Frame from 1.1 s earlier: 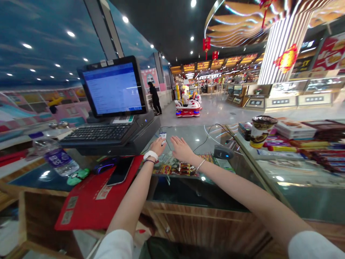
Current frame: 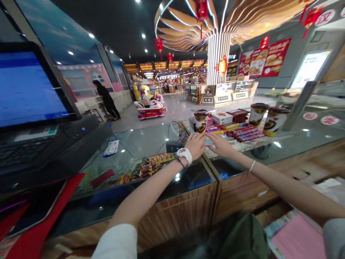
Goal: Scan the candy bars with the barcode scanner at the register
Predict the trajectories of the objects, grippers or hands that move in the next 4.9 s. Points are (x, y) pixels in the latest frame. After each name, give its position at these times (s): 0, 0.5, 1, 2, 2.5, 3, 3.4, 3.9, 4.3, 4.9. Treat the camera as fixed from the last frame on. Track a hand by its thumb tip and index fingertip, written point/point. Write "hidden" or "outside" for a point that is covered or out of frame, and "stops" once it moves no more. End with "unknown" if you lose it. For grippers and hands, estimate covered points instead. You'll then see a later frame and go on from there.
white and blue candy bar: hidden hidden hidden (217, 138) (201, 132) (171, 132) (163, 135) (167, 135) (166, 132) (155, 132)
left hand: (205, 145)/(207, 139) (214, 141)/(215, 136) (209, 141)/(210, 137) (212, 139)/(215, 137) (194, 136)/(198, 133) (166, 135)/(167, 131) (160, 138)/(161, 134) (160, 142)/(163, 137) (158, 141)/(160, 137) (152, 140)/(153, 135)
right hand: (208, 146)/(203, 135) (222, 142)/(219, 133) (221, 141)/(219, 132) (222, 141)/(219, 136) (206, 134)/(202, 131) (176, 132)/(172, 130) (168, 136)/(164, 133) (174, 136)/(170, 133) (177, 134)/(171, 129) (184, 146)/(174, 144)

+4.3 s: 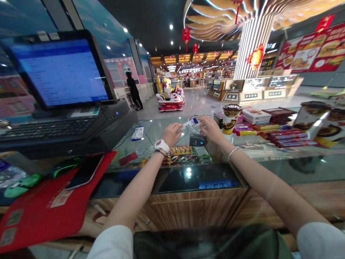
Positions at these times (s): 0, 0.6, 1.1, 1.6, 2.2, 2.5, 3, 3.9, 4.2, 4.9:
black barcode scanner: (198, 140) (198, 140) (193, 127) (192, 126) (191, 126) (190, 126) (190, 126) (195, 138) stops
white and blue candy bar: (190, 123) (179, 122) (177, 121) (175, 121) (175, 124) (176, 125) (176, 124) (177, 125) (177, 125) (173, 121)
left hand: (181, 131)/(183, 127) (174, 129)/(176, 124) (173, 129)/(174, 124) (172, 129)/(172, 125) (173, 131)/(173, 127) (172, 132)/(173, 128) (173, 132)/(173, 127) (174, 132)/(174, 127) (174, 132)/(174, 128) (169, 129)/(170, 124)
right hand: (201, 127)/(196, 121) (205, 140)/(195, 136) (198, 135)/(194, 128) (193, 133)/(196, 131) (192, 133)/(196, 131) (192, 133)/(196, 132) (192, 133)/(195, 129) (205, 139)/(194, 135) (206, 139)/(194, 135) (183, 134)/(173, 124)

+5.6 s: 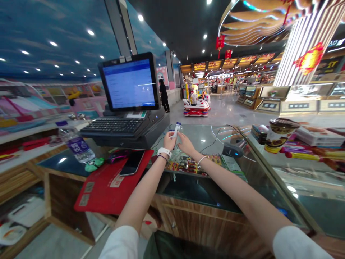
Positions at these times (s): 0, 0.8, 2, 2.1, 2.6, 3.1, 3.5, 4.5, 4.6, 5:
white and blue candy bar: (176, 131) (172, 138) (171, 138) (171, 137) (172, 133) stops
left hand: (175, 138)/(175, 133) (170, 139)/(169, 134) (166, 139)/(168, 137) (166, 140)/(168, 137) (170, 135)/(171, 133) (200, 137)/(201, 131) (244, 153)/(248, 145) outside outside outside
right hand: (180, 144)/(175, 133) (171, 145)/(171, 138) (171, 146)/(170, 140) (171, 146)/(170, 140) (177, 144)/(175, 134) (208, 147)/(202, 132) (252, 159)/(248, 141) outside outside outside

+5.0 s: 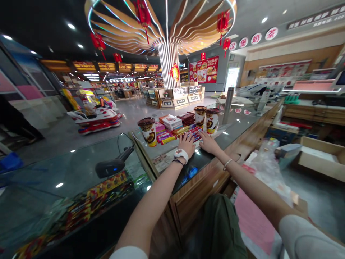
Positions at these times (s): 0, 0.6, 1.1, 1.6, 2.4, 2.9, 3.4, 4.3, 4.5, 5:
black barcode scanner: (111, 167) (111, 167) (111, 167) (111, 167) (111, 167) (111, 167) (115, 172) (108, 173) (109, 159) (103, 165)
red candy bar: hidden (197, 137) (200, 139) (178, 138) (112, 148) (113, 158) (96, 159) (89, 163) (87, 164) (82, 164)
left hand: (195, 144)/(195, 137) (192, 143)/(193, 142) (193, 144)/(193, 141) (170, 145)/(172, 140) (105, 156)/(108, 149) (102, 167)/(107, 160) (87, 169)/(92, 162) (81, 172)/(85, 166) (81, 173)/(82, 167) (78, 174)/(79, 168)
right hand: (201, 142)/(198, 133) (202, 141)/(199, 133) (206, 140)/(202, 136) (186, 138)/(182, 135) (117, 149)/(113, 145) (118, 160)/(115, 157) (137, 161)/(117, 157) (123, 173)/(109, 168) (117, 169)/(113, 159) (110, 173)/(116, 165)

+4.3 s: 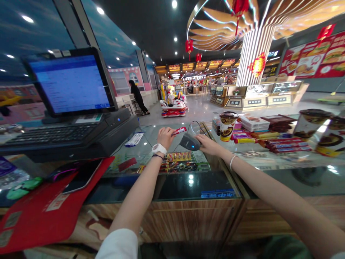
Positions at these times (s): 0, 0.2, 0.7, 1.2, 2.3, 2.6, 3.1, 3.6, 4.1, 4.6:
black barcode scanner: (191, 142) (195, 132) (191, 135) (191, 134) (194, 144) (197, 146) stops
red candy bar: (178, 131) (177, 131) (175, 130) (175, 131) (177, 131) (180, 132) (183, 132) (193, 136) (191, 129) (153, 137)
left hand: (174, 135)/(177, 132) (174, 135)/(175, 132) (172, 136)/(173, 132) (172, 136)/(173, 132) (174, 137)/(175, 133) (176, 137)/(177, 134) (180, 136)/(181, 133) (190, 139)/(191, 134) (182, 134)/(185, 129) (151, 143)/(152, 143)
right hand: (197, 147)/(190, 139) (196, 142)/(194, 134) (191, 143)/(194, 139) (191, 143)/(194, 139) (203, 146)/(192, 140) (206, 146)/(194, 142) (207, 140)/(197, 134) (196, 137)/(193, 133) (198, 131)/(193, 127) (166, 149)/(161, 140)

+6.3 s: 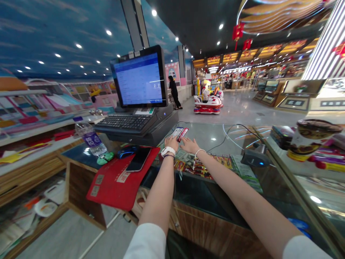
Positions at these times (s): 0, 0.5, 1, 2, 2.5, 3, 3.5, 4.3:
red candy bar: (183, 135) (185, 128) stops
left hand: (175, 141)/(179, 137) (175, 141)/(178, 137) (182, 137)/(184, 131) (297, 170)/(301, 159) outside outside outside outside
right hand: (180, 146)/(180, 137) (181, 145)/(179, 136) (188, 145)/(186, 132) (310, 177)/(309, 152) outside outside outside outside

